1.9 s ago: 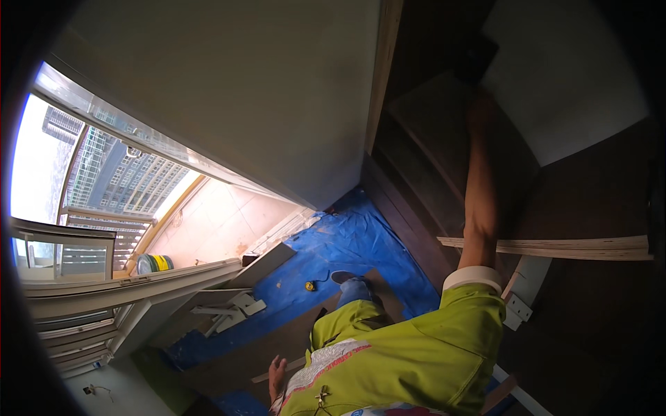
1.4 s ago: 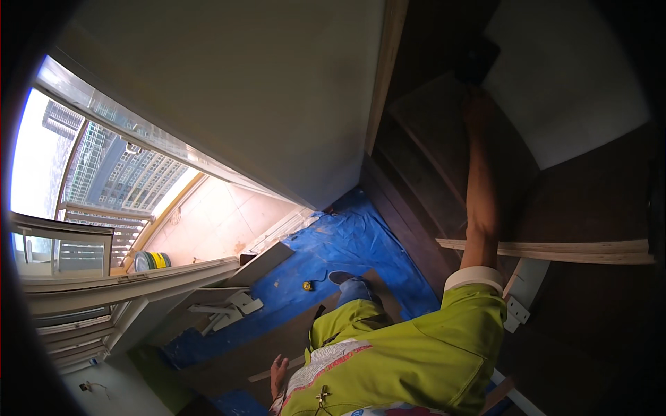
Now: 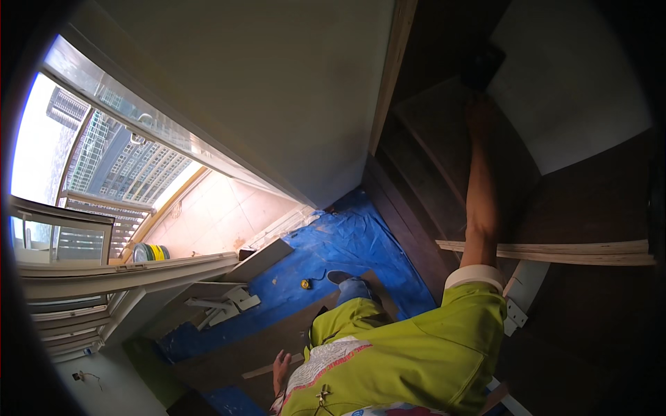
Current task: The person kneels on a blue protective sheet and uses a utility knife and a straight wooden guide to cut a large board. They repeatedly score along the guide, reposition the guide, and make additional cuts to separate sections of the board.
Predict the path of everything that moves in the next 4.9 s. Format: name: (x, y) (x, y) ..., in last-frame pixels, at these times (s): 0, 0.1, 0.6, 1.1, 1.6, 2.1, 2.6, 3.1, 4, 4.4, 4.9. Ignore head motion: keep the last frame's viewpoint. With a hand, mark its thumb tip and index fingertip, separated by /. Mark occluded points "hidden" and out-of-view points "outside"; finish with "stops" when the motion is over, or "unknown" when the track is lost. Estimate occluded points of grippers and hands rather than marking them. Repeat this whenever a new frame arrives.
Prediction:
left hand: (289, 354)/(281, 349) (290, 354)/(282, 349) (290, 354)/(283, 350) (291, 355)/(284, 351) (291, 354)/(285, 350) (295, 362)/(287, 357) (327, 381)/(321, 378) (337, 382)/(332, 379) (330, 391)/(329, 387) (316, 401)/(320, 398) (288, 393)/(291, 392)
right hand: (468, 97)/(478, 92) (468, 97)/(478, 93) (468, 95)/(478, 90) (469, 96)/(480, 92) (471, 95)/(481, 91) (443, 88)/(448, 79) (298, 221)/(293, 206) (310, 308)/(301, 299) (301, 339)/(299, 328) (248, 344)/(245, 341) (261, 373)/(257, 371)

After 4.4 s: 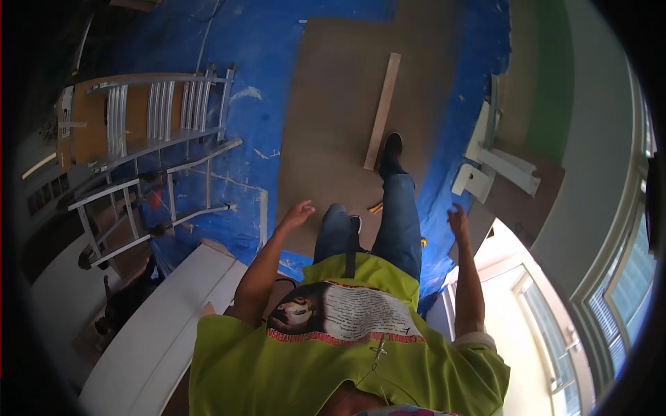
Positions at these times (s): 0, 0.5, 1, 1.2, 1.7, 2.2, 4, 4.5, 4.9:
long wooden strip: (382, 110) (382, 110) (387, 109) (391, 103) (452, 108) (440, 150) (428, 82) stops
yellow utility knife: (376, 207) (376, 207) (376, 207) (376, 207) (376, 207) (376, 207) (415, 45) (407, 38) (407, 39)
left hand: (314, 211)/(310, 202) (337, 138)/(333, 133) (321, 140)/(305, 130) (322, 153)/(305, 141) (316, 149)/(301, 136) (348, 69)/(344, 64) (401, 36)/(401, 32) stops
right hand: (446, 212)/(450, 203) (383, 103)/(389, 96) (377, 112)/(395, 108) (384, 100)/(401, 96) (446, 108)/(461, 103) (429, 177)/(439, 176) (415, 52)/(416, 52) (408, 45)/(410, 42) (408, 46)/(411, 42)

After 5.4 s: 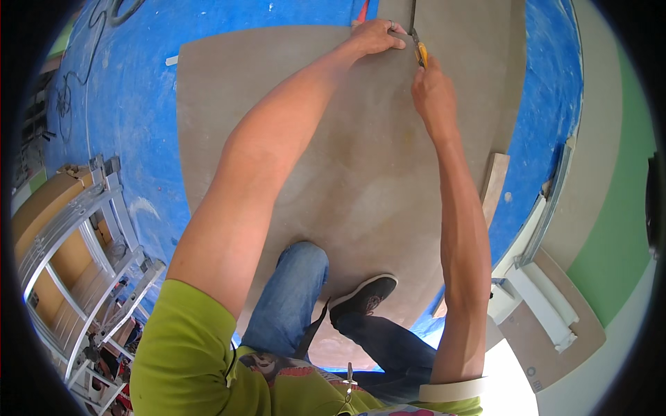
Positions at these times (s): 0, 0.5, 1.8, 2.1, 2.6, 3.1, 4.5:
yellow utility knife: (421, 54) (416, 52) (411, 63) (409, 78) (415, 87) (417, 96) (415, 110)
large thin brown board: (359, 161) (358, 163) (355, 168) (356, 169) (353, 168) (349, 172) (340, 175)
left hand: (404, 47)/(401, 36) (405, 49)/(401, 37) (406, 45)/(405, 38) (403, 44)/(401, 35) (398, 47)/(398, 29) (399, 44)/(400, 27) (390, 48)/(399, 40)
right hand: (423, 73)/(428, 64) (417, 67)/(424, 58) (413, 83)/(420, 70) (411, 97)/(419, 84) (414, 102)/(422, 90) (411, 110)/(419, 95) (406, 120)/(414, 101)

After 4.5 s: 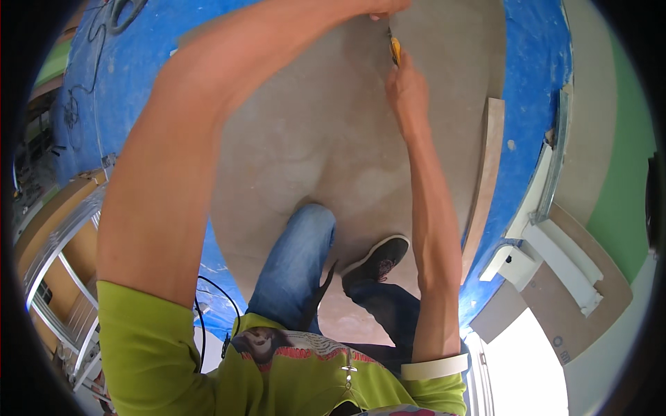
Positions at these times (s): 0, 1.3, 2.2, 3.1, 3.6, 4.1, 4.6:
yellow utility knife: (395, 50) (398, 77) (401, 94) (397, 108) (394, 114) (395, 125) (395, 130)
large thin brown board: (343, 135) (346, 145) (347, 154) (343, 160) stops
left hand: (376, 15)/(383, 8) (381, 34)/(390, 28) (379, 54)/(392, 47) (376, 70)/(391, 60) (378, 71)/(392, 59) (383, 70)/(398, 58) (373, 91)/(393, 80)
right hand: (395, 69)/(401, 53) (397, 98)/(406, 81) (400, 116)/(409, 99) (395, 126)/(405, 108) (393, 134)/(403, 116) (393, 147)/(404, 130) (394, 153)/(402, 134)

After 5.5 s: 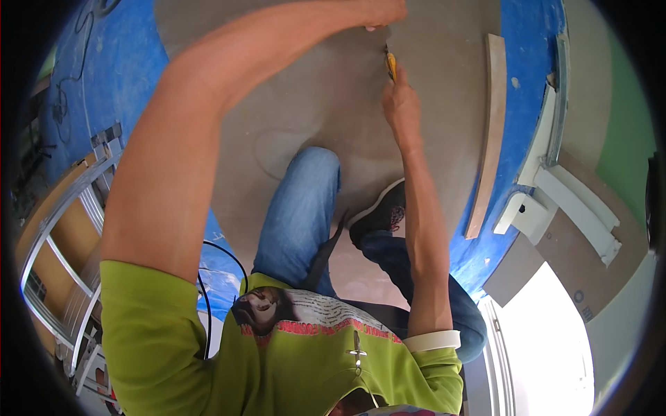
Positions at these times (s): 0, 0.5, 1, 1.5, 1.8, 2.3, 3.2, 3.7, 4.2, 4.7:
yellow utility knife: (391, 66) (395, 78) (385, 76) (396, 88) (392, 94) (389, 103) (393, 108) (390, 105) (388, 114) (391, 115)
large thin brown board: (338, 104) (342, 109) (334, 108) (341, 112) (339, 112) (336, 112) (339, 114) (336, 114) (331, 118) (336, 121)
left hand: (374, 24)/(387, 15) (368, 32)/(384, 20) (360, 34)/(377, 22) (367, 45)/(383, 38) (366, 47)/(382, 39) (365, 44)/(381, 34) (364, 64)/(379, 54) (367, 62)/(382, 52) (364, 65)/(382, 52) (367, 73)/(378, 60)
right hand: (390, 82)/(398, 67) (395, 100)/(403, 82) (385, 96)/(393, 78) (394, 108)/(403, 89) (391, 114)/(400, 96) (388, 126)/(397, 106) (392, 130)/(401, 110) (390, 126)/(399, 107) (389, 131)/(394, 113) (393, 133)/(398, 115)

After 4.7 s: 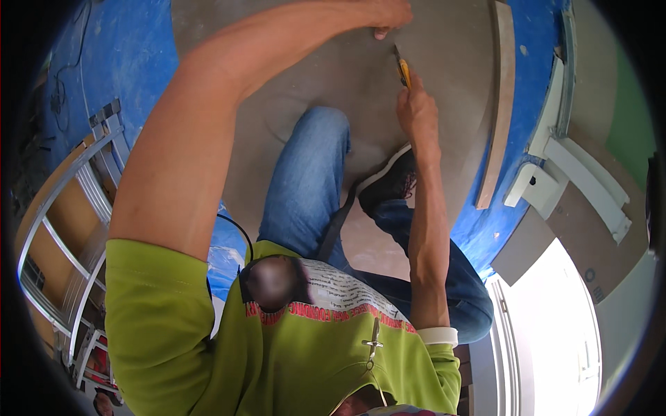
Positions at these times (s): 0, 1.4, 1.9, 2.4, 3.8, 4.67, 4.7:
yellow utility knife: (404, 72) (401, 75) (396, 83) (407, 79) (400, 82) (403, 93) (402, 92)
left hand: (378, 34)/(389, 23) (379, 33)/(390, 23) (381, 34)/(389, 25) (381, 32)/(391, 24) (384, 42)/(391, 38) stops
right hand: (406, 89)/(411, 72) (401, 94)/(408, 76) (395, 103)/(403, 85) (406, 98)/(414, 80) (401, 98)/(409, 80) (403, 112)/(412, 93) (402, 112)/(412, 92)

